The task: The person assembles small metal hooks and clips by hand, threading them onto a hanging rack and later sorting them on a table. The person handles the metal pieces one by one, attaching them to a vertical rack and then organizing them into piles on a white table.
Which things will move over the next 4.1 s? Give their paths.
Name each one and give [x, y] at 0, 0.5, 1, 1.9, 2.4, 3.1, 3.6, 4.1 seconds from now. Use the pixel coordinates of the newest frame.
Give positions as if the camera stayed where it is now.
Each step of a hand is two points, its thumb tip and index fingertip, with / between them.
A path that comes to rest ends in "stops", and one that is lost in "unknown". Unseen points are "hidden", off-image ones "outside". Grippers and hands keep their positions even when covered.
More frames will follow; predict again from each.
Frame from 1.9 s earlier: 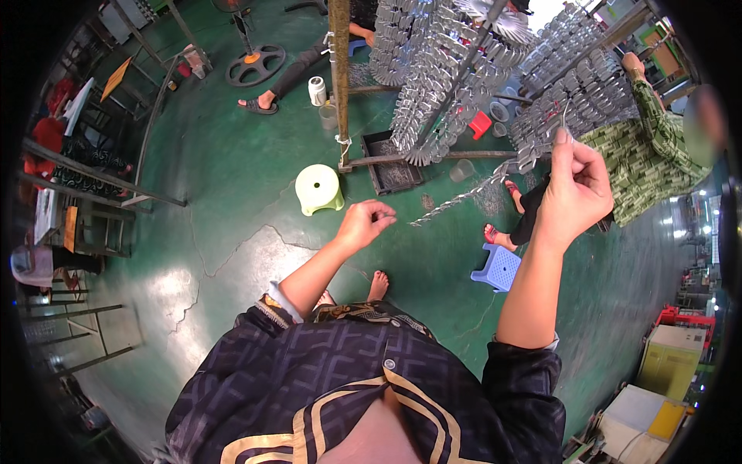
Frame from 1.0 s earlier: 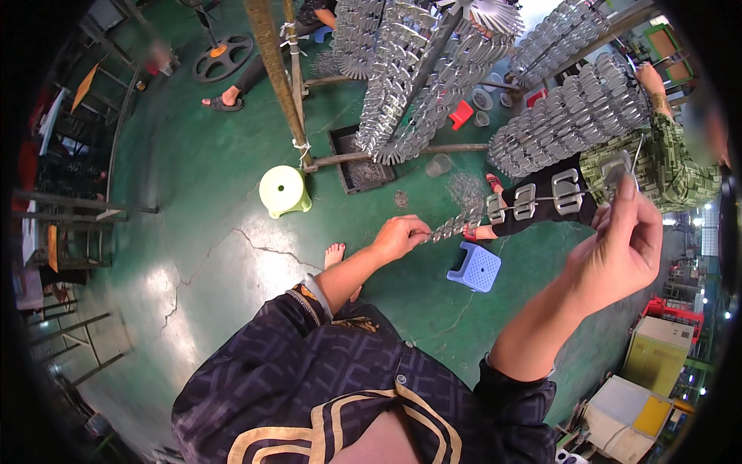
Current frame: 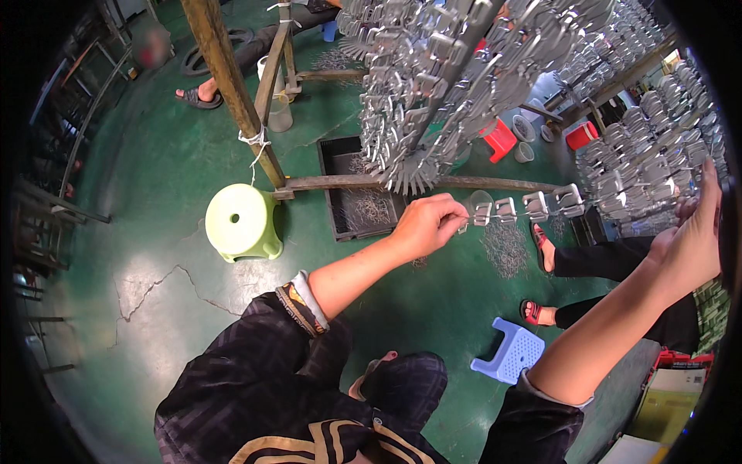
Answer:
chain of metal buckles on wire hooks: [591, 201] [590, 233] [556, 236] [553, 257] [535, 287] [532, 299] [536, 296] [538, 287]
silver metal buckle with hook: [463, 224] [427, 208] [434, 158] hidden hidden hidden hidden hidden
silver metal buckle with hook: [482, 213] [507, 256] [466, 249] [472, 271] [476, 298] [490, 301] [500, 310] [500, 299]
left hand: [461, 221]/[462, 215] [425, 200]/[426, 195] [434, 154]/[432, 149] [416, 157]/[416, 149] [364, 237]/[363, 232] [367, 261]/[366, 255] [362, 259]/[361, 254] [381, 259]/[382, 255]
right hand: [702, 165]/[702, 172] [681, 174]/[680, 182] [673, 219]/[669, 225] [643, 242]/[644, 243] [603, 275]/[608, 274] [573, 296]/[577, 298] [570, 287]/[574, 289] [575, 279]/[578, 278]

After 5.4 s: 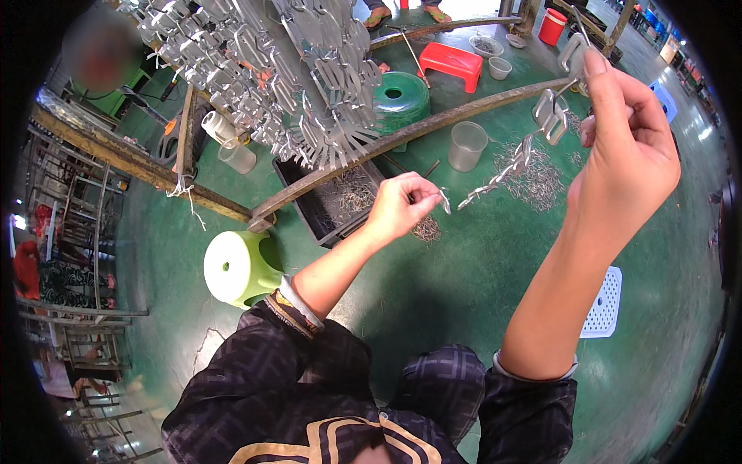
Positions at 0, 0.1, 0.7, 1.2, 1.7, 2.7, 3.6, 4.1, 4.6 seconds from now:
chain of metal buckles on wire hooks: [533, 137] [538, 134] [562, 155] [566, 156] [565, 159] [562, 163] [536, 162] [467, 160] [412, 145]
silver metal buckle with hook: [445, 202] [435, 185] [397, 101] [393, 94] [396, 91] [370, 85] hidden hidden hidden
silver metal buckle with hook: [465, 203] [480, 208] [502, 205] [519, 208] [502, 204] [503, 213] [466, 225] [405, 244] [397, 221]
left hand: [436, 200]/[433, 197] [427, 184]/[424, 183] [389, 101]/[381, 102] [385, 95]/[377, 97] [393, 91]/[384, 92] [373, 84]/[365, 86] [426, 217]/[423, 210] [438, 229]/[441, 212] [392, 216]/[391, 210]
right hand: [589, 60]/[596, 66] [597, 64]/[603, 70] [610, 101]/[613, 109] [612, 108]/[614, 117] [613, 114]/[615, 121] [612, 123]/[614, 132] [587, 98]/[591, 106] [530, 53]/[539, 64] [470, 31]/[480, 40]

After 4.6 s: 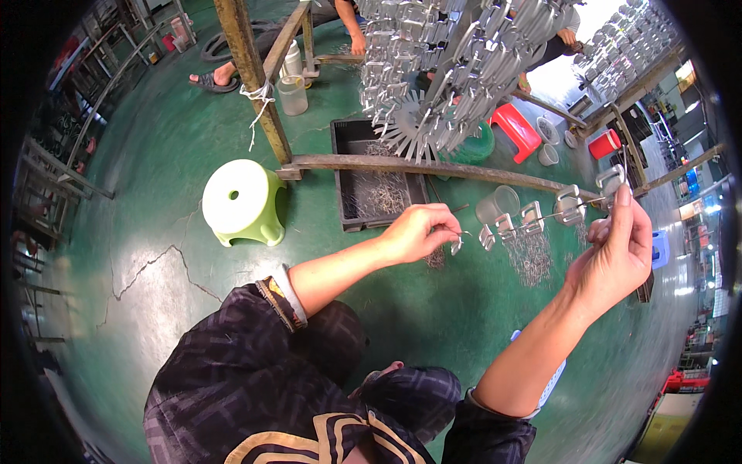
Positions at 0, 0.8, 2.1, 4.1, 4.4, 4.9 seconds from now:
chain of metal buckles on wire hooks: [547, 215] [534, 210] [533, 225] [587, 259] stops
silver metal buckle with hook: [456, 245] [431, 168] hidden hidden hidden hidden
silver metal buckle with hook: [487, 238] [468, 233] [473, 247] [555, 280] [558, 285] [562, 280]
cylindrical hanging rack of metal buckles: [446, 70] [446, 70] [446, 70] [412, 43] [412, 37] [411, 29]
left hand: [453, 238]/[455, 233] [427, 163]/[423, 158] [375, 180]/[372, 174] [351, 131]/[361, 132] [348, 126]/[357, 124] [339, 124]/[350, 117]
right hand: [625, 189]/[621, 192] [609, 184]/[608, 193] [595, 207]/[593, 215] [627, 247]/[624, 250] stops

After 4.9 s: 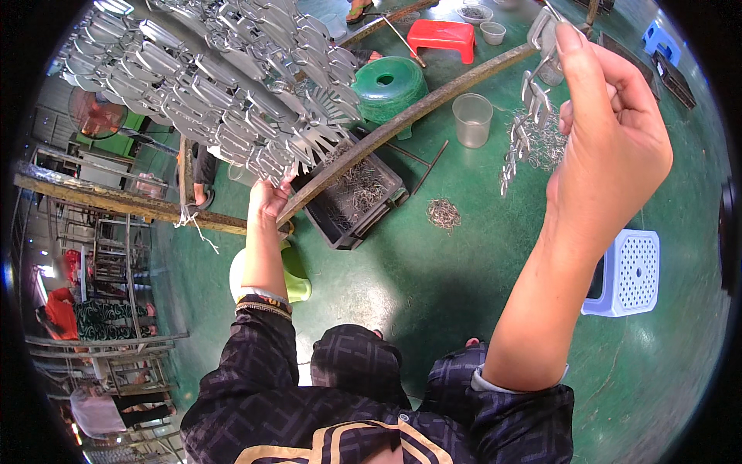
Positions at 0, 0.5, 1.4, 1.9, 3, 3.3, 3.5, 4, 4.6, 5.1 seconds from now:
chain of metal buckles on wire hooks: [531, 110] [526, 108] [513, 110] [493, 109] [467, 112] [459, 117] [451, 123] [454, 115] [482, 115] [474, 106]
silver metal buckle with hook: [504, 183] [504, 183] [490, 177] [467, 187] [442, 191] [428, 201] [425, 208] [454, 194] [391, 156] [358, 144]
cylindrical hanging rack of metal buckles: [220, 81] [215, 80] [228, 90] [230, 102] [270, 104] [249, 119] stops
left hand: [273, 176]/[278, 163] [268, 172]/[272, 167] [258, 158]/[270, 155] [254, 143]/[264, 137] [277, 151]/[283, 148] [325, 214]/[327, 218] [421, 237]/[419, 225] [445, 196]/[441, 188] [382, 157]/[380, 155] [350, 138]/[345, 138]
right hand: [562, 36]/[571, 44] [552, 34]/[561, 43] [541, 34]/[544, 46] [522, 34]/[535, 36] [486, 36]/[504, 40] [480, 29]/[494, 40] [466, 31]/[483, 45] [433, 41]/[448, 41] [504, 36]/[513, 51] [513, 33]/[523, 48]

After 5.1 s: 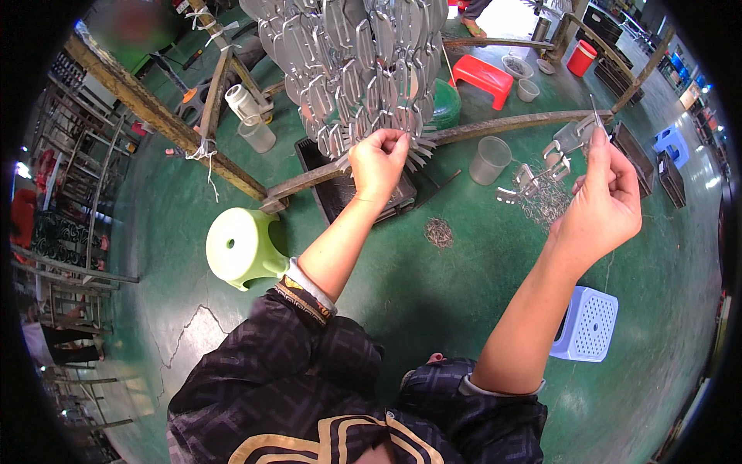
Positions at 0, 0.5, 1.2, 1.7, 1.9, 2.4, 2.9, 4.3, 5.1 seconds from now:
chain of metal buckles on wire hooks: [552, 162] [561, 167] [562, 167] [546, 167] [539, 165] [525, 154] [517, 153] [708, 150] hidden
silver metal buckle with hook: [409, 146] [408, 155] [450, 191] [493, 233] [494, 227] [487, 207] [487, 209] [648, 183] hidden
left hand: [405, 138]/[400, 137] [404, 158]/[397, 152] [442, 191]/[440, 186] [485, 228]/[484, 221] [487, 226]/[486, 219] [479, 205]/[477, 197] [480, 209]/[478, 201] [363, 331]/[363, 320] outside
right hand: [597, 132]/[596, 141] [603, 133]/[600, 140] [603, 133]/[600, 139] [591, 129]/[588, 133] [586, 124]/[585, 131] [573, 119]/[574, 129] [562, 115]/[563, 126] unknown

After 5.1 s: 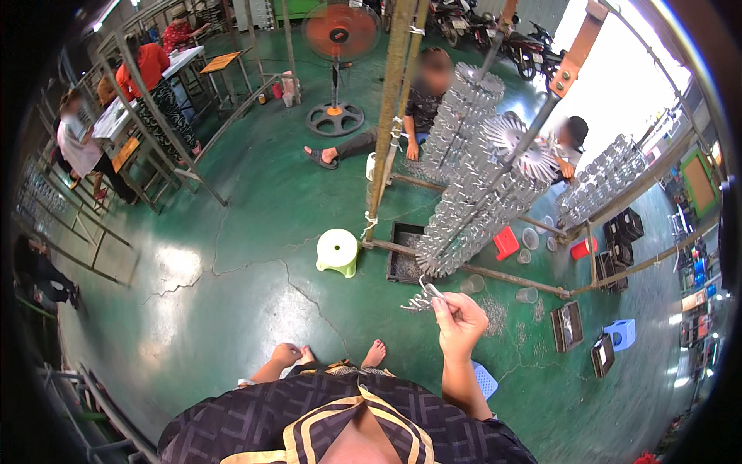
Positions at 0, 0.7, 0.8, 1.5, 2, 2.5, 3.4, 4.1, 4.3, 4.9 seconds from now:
chain of metal buckles on wire hooks: [420, 299] [193, 293] [171, 292] [89, 272] [61, 268] [48, 238] hidden hidden hidden hidden
left hand: [302, 355]/[298, 353] [227, 405]/[226, 404] [227, 401]/[226, 401] [80, 276]/[78, 273] [55, 258]/[54, 257] [44, 232]/[44, 232] unknown
right hand: [435, 300]/[438, 298] [196, 274]/[197, 270] [173, 270]/[174, 266] [87, 265]/[88, 264] [59, 258]/[61, 257] [55, 230]/[55, 228] [115, 203]/[117, 205] [127, 214]/[132, 217] stops

